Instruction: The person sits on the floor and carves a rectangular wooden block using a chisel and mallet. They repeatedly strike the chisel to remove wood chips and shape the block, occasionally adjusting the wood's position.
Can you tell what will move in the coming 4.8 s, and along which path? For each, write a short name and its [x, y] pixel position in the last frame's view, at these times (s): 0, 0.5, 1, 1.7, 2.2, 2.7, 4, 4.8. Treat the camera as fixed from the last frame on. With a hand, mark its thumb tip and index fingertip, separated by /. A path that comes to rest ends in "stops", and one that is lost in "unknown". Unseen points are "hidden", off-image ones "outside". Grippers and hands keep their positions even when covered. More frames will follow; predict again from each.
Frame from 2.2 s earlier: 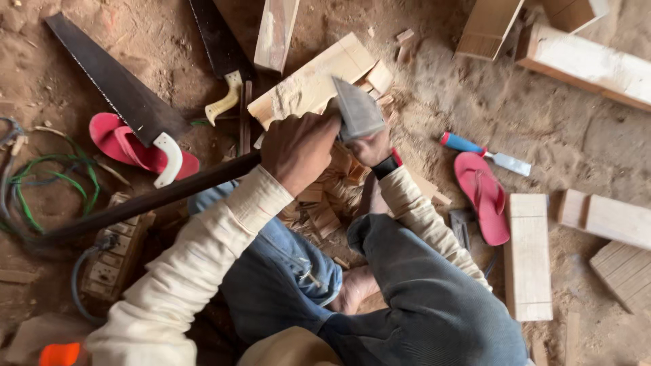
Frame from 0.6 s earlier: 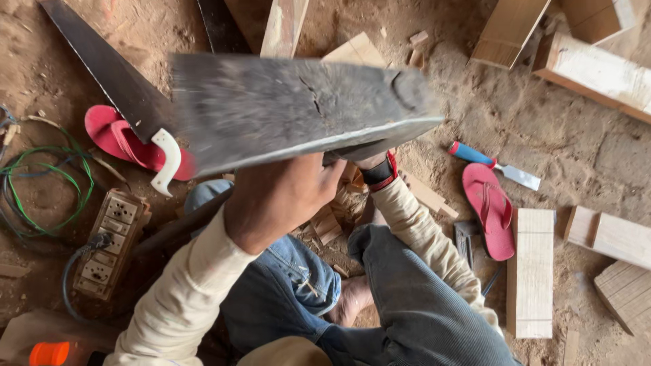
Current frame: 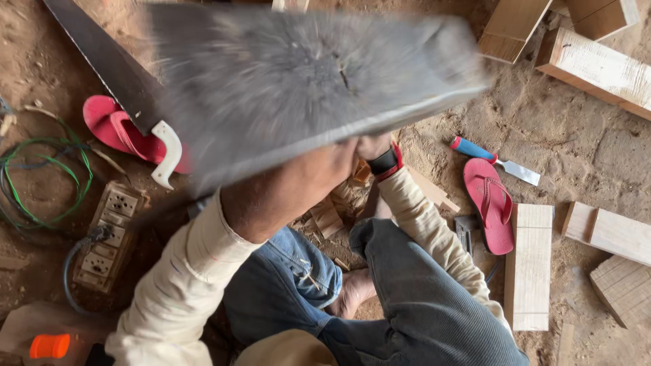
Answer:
long-handled metal adze hammer: [315, 86] [326, 90] [280, 113] [333, 98] [337, 129] [241, 94] [210, 175] [244, 84]
chisel with orange-red handle: hidden hidden hidden hidden hidden [423, 97] [416, 124] [416, 124]
notched wooden block: [421, 184] [421, 184] [421, 184] [421, 184] [421, 184] [421, 184] [398, 134] [401, 137]
left hand: [338, 138]/[329, 125] [338, 141]/[332, 107] [338, 163]/[316, 143] [350, 163]/[342, 140] [335, 164]/[331, 142] [342, 146]/[332, 125] [301, 143]/[281, 139] [322, 135]/[314, 141]
right hand: [354, 131]/[353, 101] [309, 176]/[307, 154] [386, 138]/[416, 102] [347, 143]/[352, 104] [342, 147]/[339, 124] [413, 102]/[421, 92] [392, 157]/[409, 124] [375, 158]/[400, 145]

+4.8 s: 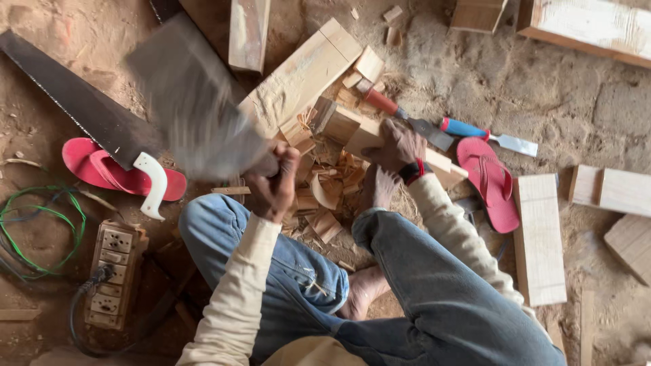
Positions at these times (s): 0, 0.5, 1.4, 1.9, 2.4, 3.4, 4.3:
long-handled metal adze hammer: [203, 112] [333, 130] [349, 75] [347, 74] [348, 97] [352, 113] [353, 106]
notched wooden block: [374, 140] [395, 131] [396, 127] [398, 129] [399, 132] stops
left hand: [294, 150]/[289, 155] [324, 169]/[322, 174] [332, 141]/[330, 132] [336, 130]/[338, 125] [337, 138]/[336, 141] [333, 159]/[333, 165] [333, 152]/[326, 160]

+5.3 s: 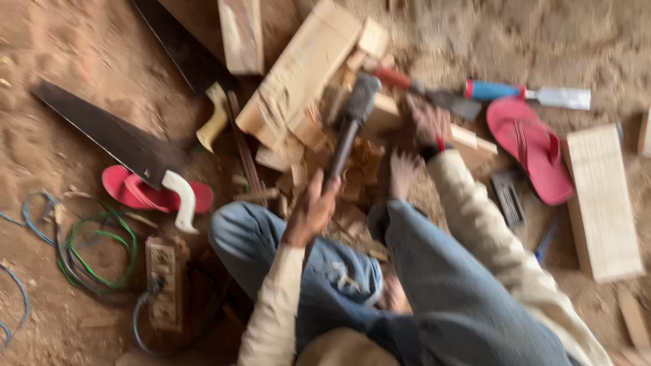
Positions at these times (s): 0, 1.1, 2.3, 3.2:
long-handled metal adze hammer: [346, 137] [331, 139] [320, 105] [333, 105]
left hand: [337, 166]/[337, 168] [324, 185]/[326, 184] [315, 170]/[322, 168] [330, 149]/[333, 148]
right hand: [377, 135]/[402, 110] [381, 123]/[398, 92] [376, 143]/[402, 122] [376, 145]/[400, 121]

